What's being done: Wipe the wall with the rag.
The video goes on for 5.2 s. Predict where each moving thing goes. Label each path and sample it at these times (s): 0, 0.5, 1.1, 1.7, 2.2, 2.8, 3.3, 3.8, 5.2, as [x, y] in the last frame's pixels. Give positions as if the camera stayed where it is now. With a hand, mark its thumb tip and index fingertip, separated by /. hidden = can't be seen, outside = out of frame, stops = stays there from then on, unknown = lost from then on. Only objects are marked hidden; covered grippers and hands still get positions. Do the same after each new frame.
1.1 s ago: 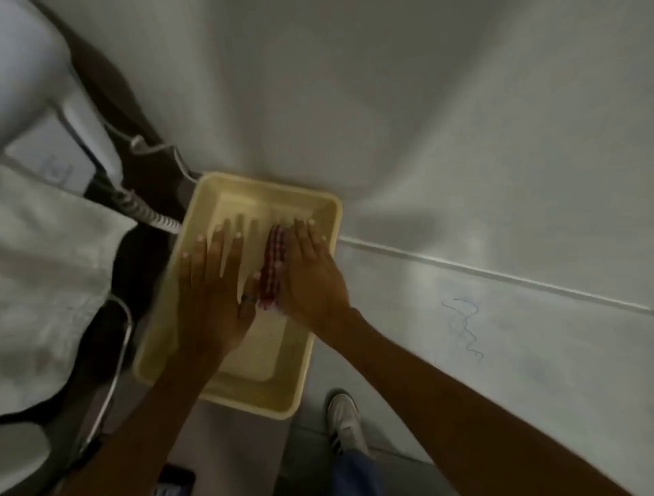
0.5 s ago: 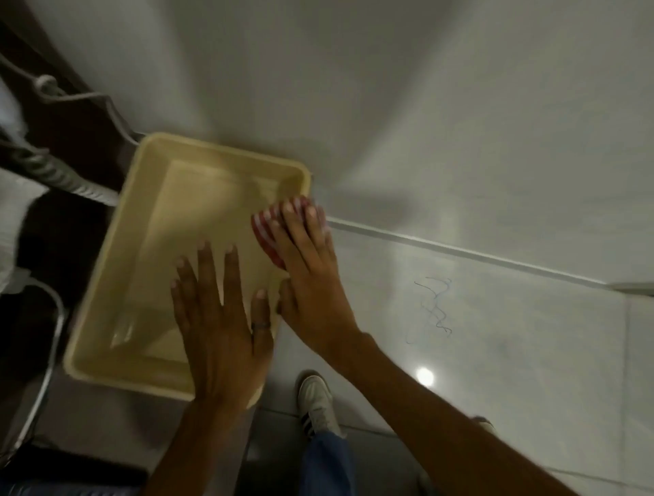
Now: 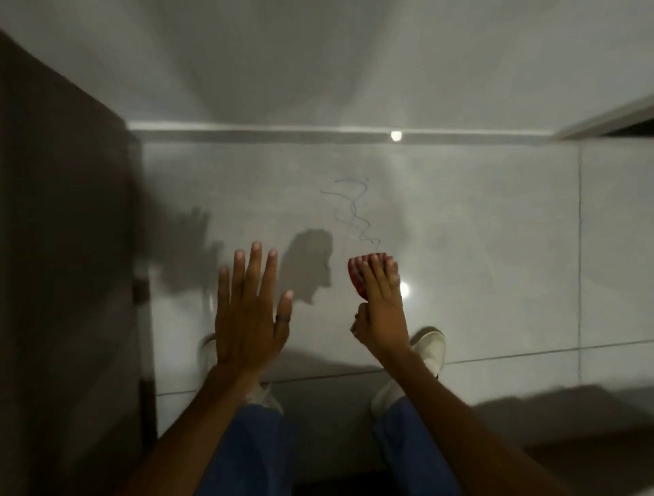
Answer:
red and white checkered rag: [369, 274] [362, 247] [379, 194] [336, 181] [341, 182] [346, 190] [343, 227] [325, 256] [306, 311]
left hand: [288, 289]/[270, 247] [306, 254]/[294, 228] [307, 253]/[294, 228] [307, 252]/[293, 227] [307, 252]/[293, 227] [306, 252]/[292, 227] [306, 252]/[293, 227] [302, 252]/[294, 226] [266, 280]/[265, 284]
right hand: [367, 305]/[369, 259] [348, 264]/[358, 237] [366, 201]/[376, 177] [324, 193]/[332, 166] [338, 197]/[333, 170] [336, 203]/[336, 176] [335, 241]/[337, 214] [319, 274]/[319, 248] [329, 296]/[333, 282]

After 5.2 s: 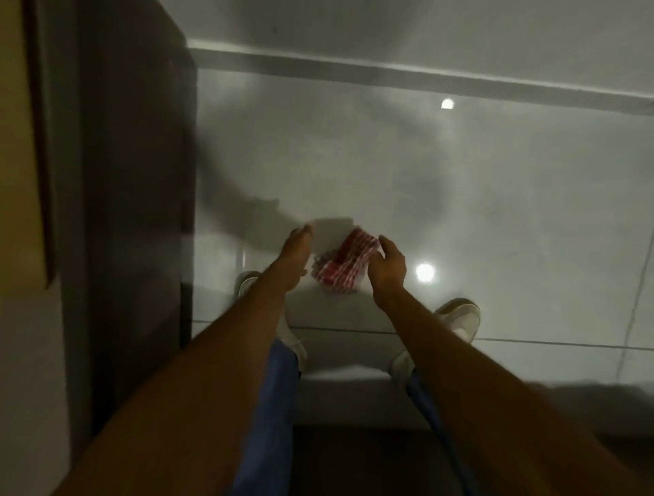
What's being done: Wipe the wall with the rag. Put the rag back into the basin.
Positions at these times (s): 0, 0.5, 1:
red and white checkered rag: [345, 261] [354, 253] [270, 217]
left hand: [311, 223]/[307, 229] [345, 262]/[334, 252] [280, 207]/[284, 175]
right hand: [372, 249]/[377, 236] [343, 251]/[374, 242] [278, 198]/[287, 192]

